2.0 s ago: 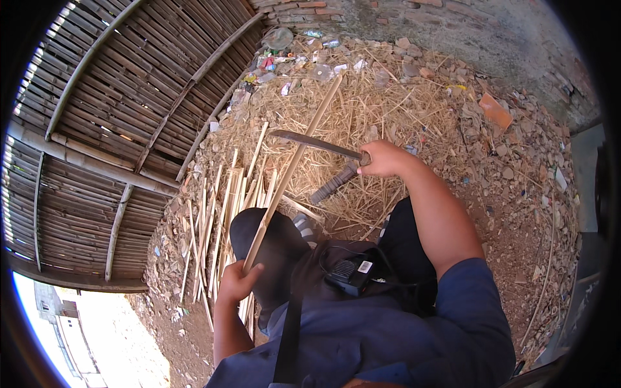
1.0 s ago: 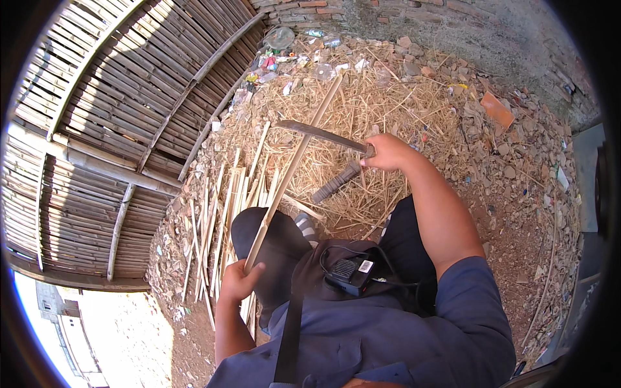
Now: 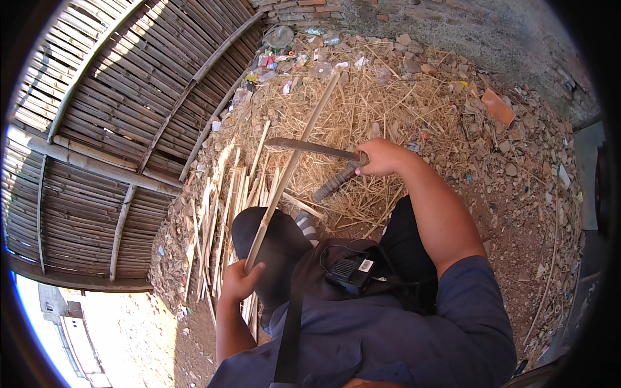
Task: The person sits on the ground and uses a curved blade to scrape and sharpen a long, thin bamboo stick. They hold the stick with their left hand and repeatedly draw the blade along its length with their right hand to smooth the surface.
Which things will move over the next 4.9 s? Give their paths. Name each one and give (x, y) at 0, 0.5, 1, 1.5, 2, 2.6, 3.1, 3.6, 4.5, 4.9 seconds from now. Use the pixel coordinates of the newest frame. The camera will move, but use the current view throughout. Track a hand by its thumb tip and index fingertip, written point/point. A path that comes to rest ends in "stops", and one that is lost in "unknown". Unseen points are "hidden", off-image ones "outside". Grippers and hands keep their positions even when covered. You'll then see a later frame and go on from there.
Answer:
curved machete blade: (318, 148) (320, 141) (323, 142) (323, 141) (324, 142) (326, 141) (326, 141) (324, 142) (329, 128) (302, 181)
right hand: (358, 173)/(361, 160) (359, 171)/(362, 157) (361, 171)/(364, 156) (362, 170)/(364, 154) (364, 170)/(365, 153) (365, 169)/(368, 156) (367, 169)/(371, 158) (365, 170)/(369, 160) (363, 164)/(368, 156) (346, 193)/(351, 182)

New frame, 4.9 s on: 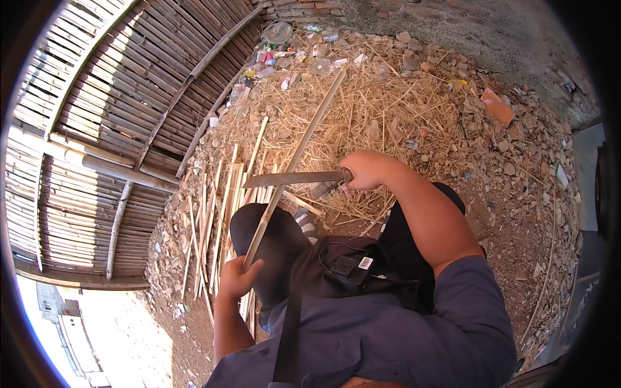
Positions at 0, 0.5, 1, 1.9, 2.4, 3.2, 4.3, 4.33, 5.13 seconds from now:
curved machete blade: (301, 178) (298, 188) (307, 167) (326, 133) (307, 166) (335, 125) (319, 147) (323, 142) (324, 145)
right hand: (346, 190)/(350, 179) (347, 194)/(348, 182) (351, 185)/(354, 174) (361, 166)/(364, 152) (352, 186)/(353, 171) (366, 164)/(370, 149) (363, 173)/(366, 161) stops

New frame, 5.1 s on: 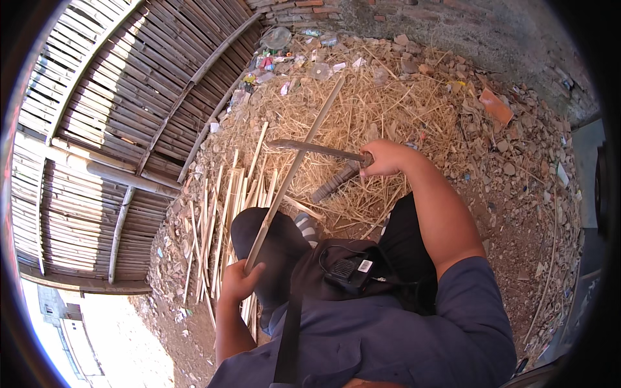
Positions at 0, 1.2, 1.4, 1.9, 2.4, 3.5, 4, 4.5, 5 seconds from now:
curved machete blade: (322, 149) (319, 150) (319, 150) (319, 150) (318, 150) (319, 149) (325, 141) (328, 152) (340, 135)

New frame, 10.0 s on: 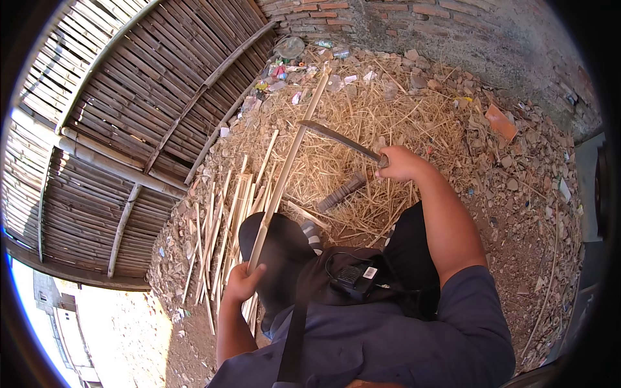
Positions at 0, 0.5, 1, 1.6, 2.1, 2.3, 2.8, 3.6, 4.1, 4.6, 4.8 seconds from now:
curved machete blade: (345, 141) (345, 141) (346, 139) (343, 138) (344, 137) (342, 148) (330, 164) (335, 142) (331, 150) (326, 162) (337, 143)
right hand: (378, 177)/(382, 160) (377, 177)/(382, 162) (377, 174)/(380, 159) (377, 169)/(380, 155) (378, 166)/(381, 154) (380, 177)/(382, 163) (371, 182)/(374, 170) (371, 171)/(375, 162) (368, 173)/(374, 165) (368, 182)/(369, 172) (374, 173)/(375, 162)

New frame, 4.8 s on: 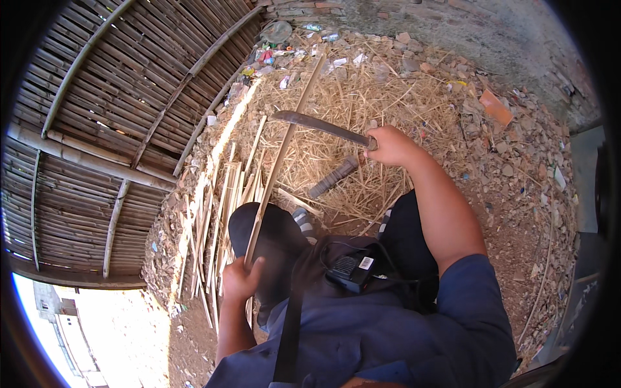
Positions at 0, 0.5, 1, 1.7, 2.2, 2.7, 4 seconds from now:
curved machete blade: (327, 127) (336, 115) (314, 154) (317, 150) (310, 161) (342, 111) (336, 128)
right hand: (367, 158)/(368, 147) (368, 152)/(373, 142) (359, 170)/(361, 157) (360, 169)/(364, 158) (356, 176)/(359, 165) (371, 149)/(377, 139) (371, 161)/(375, 149)

